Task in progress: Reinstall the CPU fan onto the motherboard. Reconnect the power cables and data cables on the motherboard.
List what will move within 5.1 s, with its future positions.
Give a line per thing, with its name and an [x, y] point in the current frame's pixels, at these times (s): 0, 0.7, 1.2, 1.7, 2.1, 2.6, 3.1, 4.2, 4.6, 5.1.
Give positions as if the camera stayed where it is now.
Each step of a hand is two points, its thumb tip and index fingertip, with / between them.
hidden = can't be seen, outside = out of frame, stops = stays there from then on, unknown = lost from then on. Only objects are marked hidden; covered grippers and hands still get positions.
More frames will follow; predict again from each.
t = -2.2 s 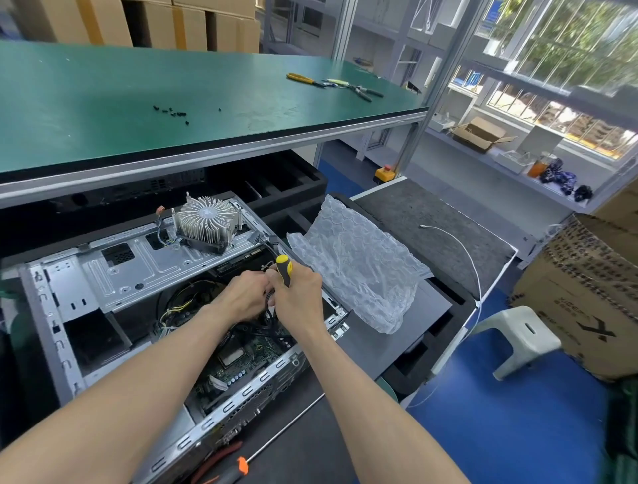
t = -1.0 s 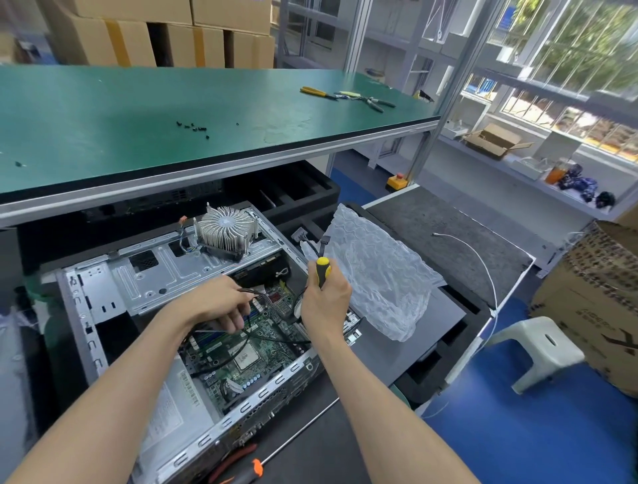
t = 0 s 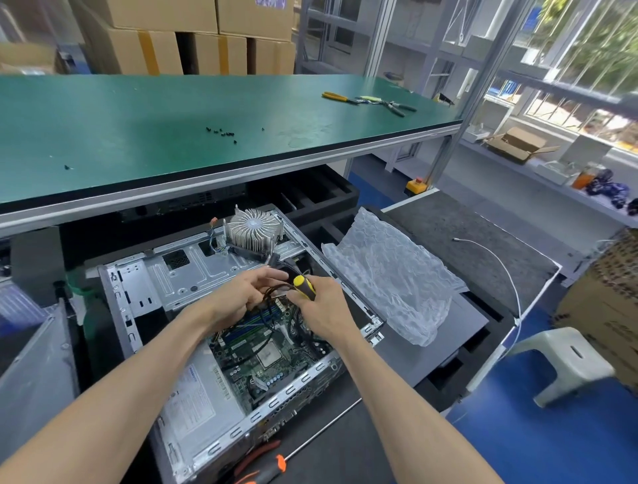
yellow and black screwdriver: [306, 288] [328, 275] [334, 275] [327, 276] [324, 275] [313, 280] [281, 306] [300, 449] [304, 436] [312, 426]
short black SATA cable: [282, 269] [300, 292] [291, 209] [357, 210] [387, 283] stops
bundle of power cables: [233, 306] [233, 306] [233, 306] [246, 312] [256, 316] [269, 321] [260, 331] [270, 335] stops
left hand: [252, 310]/[285, 282] [301, 306]/[297, 302] [286, 248]/[282, 253] [339, 219]/[344, 197] [313, 304]/[303, 257] [286, 308]/[284, 248] [269, 310]/[274, 306] [276, 327]/[282, 329] stops
right hand: [289, 290]/[300, 302] [307, 267]/[303, 281] [318, 267]/[312, 281] [312, 271]/[312, 289] [309, 271]/[311, 289] [295, 274]/[295, 290] [277, 311]/[283, 308] [325, 442]/[301, 427] [317, 435]/[298, 425] outside

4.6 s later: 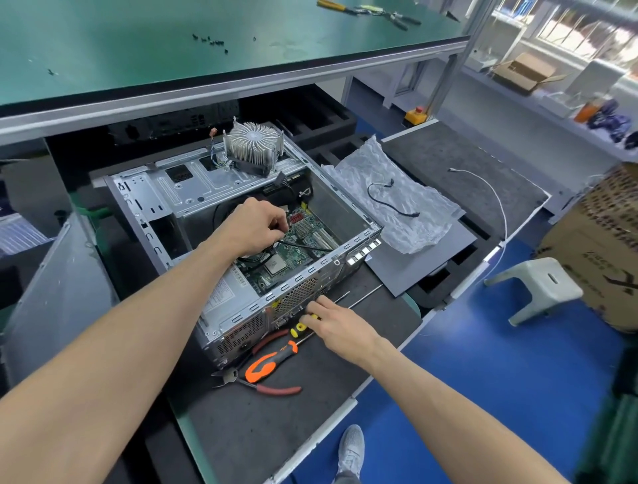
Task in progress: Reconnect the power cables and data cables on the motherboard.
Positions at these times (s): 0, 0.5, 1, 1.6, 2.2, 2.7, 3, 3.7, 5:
red-handled cutting pliers: [244, 380] [244, 380] [232, 380] [261, 342] [296, 205] [316, 200] [305, 201] [281, 207] [274, 234]
bundle of power cables: [276, 240] [275, 240] [273, 240] [276, 239] [267, 229] [257, 221] [257, 226] [247, 231] [242, 230]
left hand: [282, 233]/[288, 234] [281, 233]/[287, 234] [281, 232]/[286, 234] [281, 232]/[288, 235] [281, 218]/[279, 217] [243, 206]/[259, 204] [234, 217]/[245, 216] [227, 226]/[232, 228] [235, 245]/[230, 239]
right hand: [321, 320]/[304, 315] [258, 373]/[263, 364] [246, 387]/[248, 373] [270, 339]/[270, 334] [290, 214]/[309, 221] [309, 217]/[296, 186] [301, 214]/[297, 199] [288, 220]/[291, 209] [284, 244]/[285, 230]

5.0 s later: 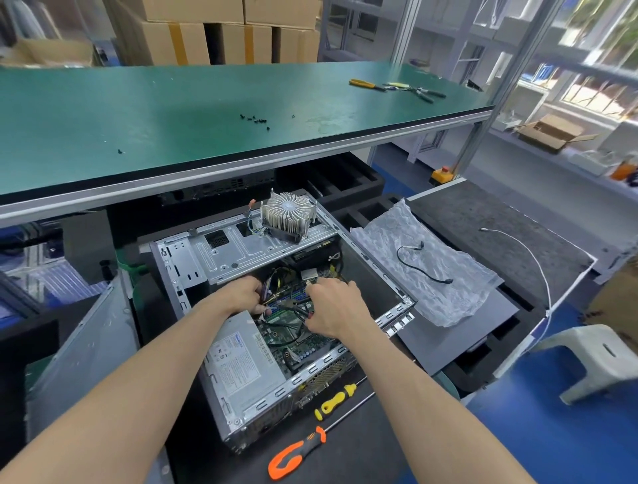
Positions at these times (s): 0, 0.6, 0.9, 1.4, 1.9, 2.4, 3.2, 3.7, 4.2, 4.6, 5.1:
red-handled cutting pliers: [302, 302] [304, 303] [304, 304] [296, 300] [290, 305] [289, 309] [289, 312] [286, 310] [290, 300] [289, 301] [295, 293]
left hand: [262, 310]/[258, 305] [260, 299]/[256, 293] [254, 307]/[269, 308] [267, 307]/[279, 290] [263, 323]/[281, 293] [264, 323]/[281, 295] [263, 321]/[282, 295] [262, 320]/[281, 295] [260, 306]/[285, 293] [268, 301]/[280, 304] [280, 296]/[285, 302]
right hand: [312, 314]/[313, 298] [317, 308]/[319, 299] [312, 312]/[318, 300] [307, 310]/[308, 292] [297, 315]/[294, 295] [295, 315]/[292, 295] [301, 312]/[306, 305] [306, 304]/[303, 304] [305, 311]/[304, 304] [307, 313]/[303, 313] [313, 306]/[308, 296]

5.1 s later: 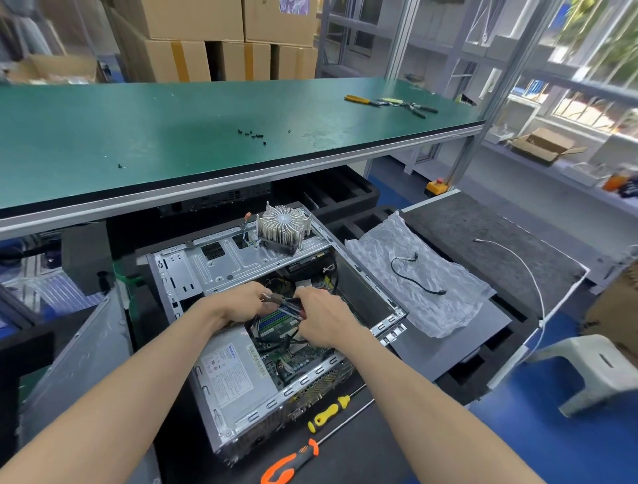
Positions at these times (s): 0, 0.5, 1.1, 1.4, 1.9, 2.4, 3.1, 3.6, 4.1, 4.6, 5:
red-handled cutting pliers: [288, 303] [301, 286] [296, 292] [296, 289] [297, 289] [294, 291] [339, 329] [342, 407] [318, 483] outside [338, 436]
bundle of power cables: [266, 303] [260, 297] [260, 297] [270, 287] [277, 287] [274, 291] [297, 303] [301, 315] [299, 321] stops
left hand: [274, 306]/[279, 312] [265, 243]/[271, 249] [224, 252]/[230, 251] [270, 273]/[272, 272] [274, 286]/[279, 285] [266, 285]/[277, 276] [279, 287]/[290, 287] [286, 304]/[295, 307] stops
right hand: [306, 316]/[301, 307] [317, 307]/[314, 296] [312, 311]/[308, 299] [312, 310]/[311, 299] [311, 309]/[312, 299] [304, 309]/[308, 287] [331, 335]/[331, 304] [331, 409]/[333, 374] outside/[323, 453] outside/[325, 450] [320, 391]/[331, 387]

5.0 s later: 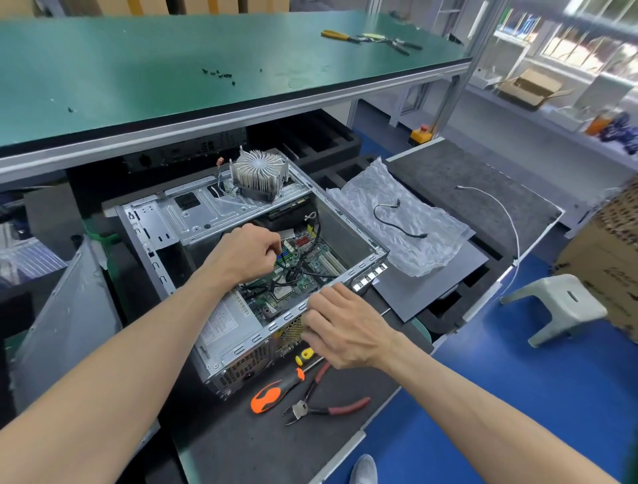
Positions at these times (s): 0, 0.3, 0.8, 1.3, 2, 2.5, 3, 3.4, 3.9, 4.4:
bundle of power cables: [278, 261] [278, 254] [273, 245] [265, 235] stops
left hand: [269, 250]/[278, 254] [268, 247]/[272, 252] [246, 247]/[251, 235] [256, 237]/[254, 234] [257, 245]/[253, 227] [254, 238]/[256, 234] [253, 238]/[254, 233] [255, 238]/[254, 235] [251, 239]/[253, 235] [250, 234]/[247, 237]
right hand: [302, 322]/[312, 319] [288, 264]/[294, 266] [294, 240]/[292, 234] [284, 259]/[280, 246] stops

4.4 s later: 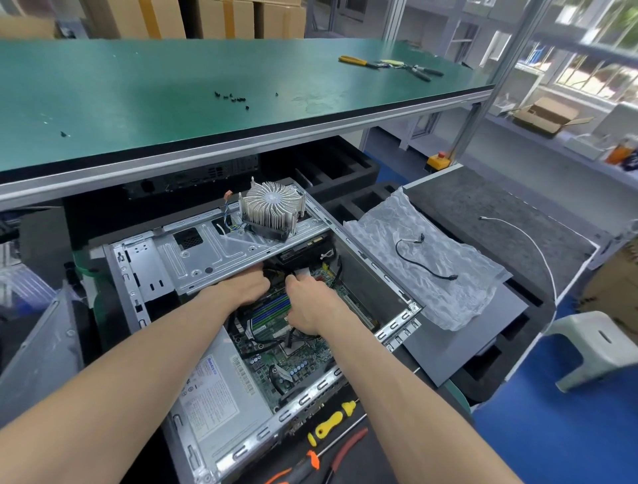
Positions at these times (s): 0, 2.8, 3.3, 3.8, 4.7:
bundle of power cables: [275, 278] hidden hidden [272, 278] [264, 293]

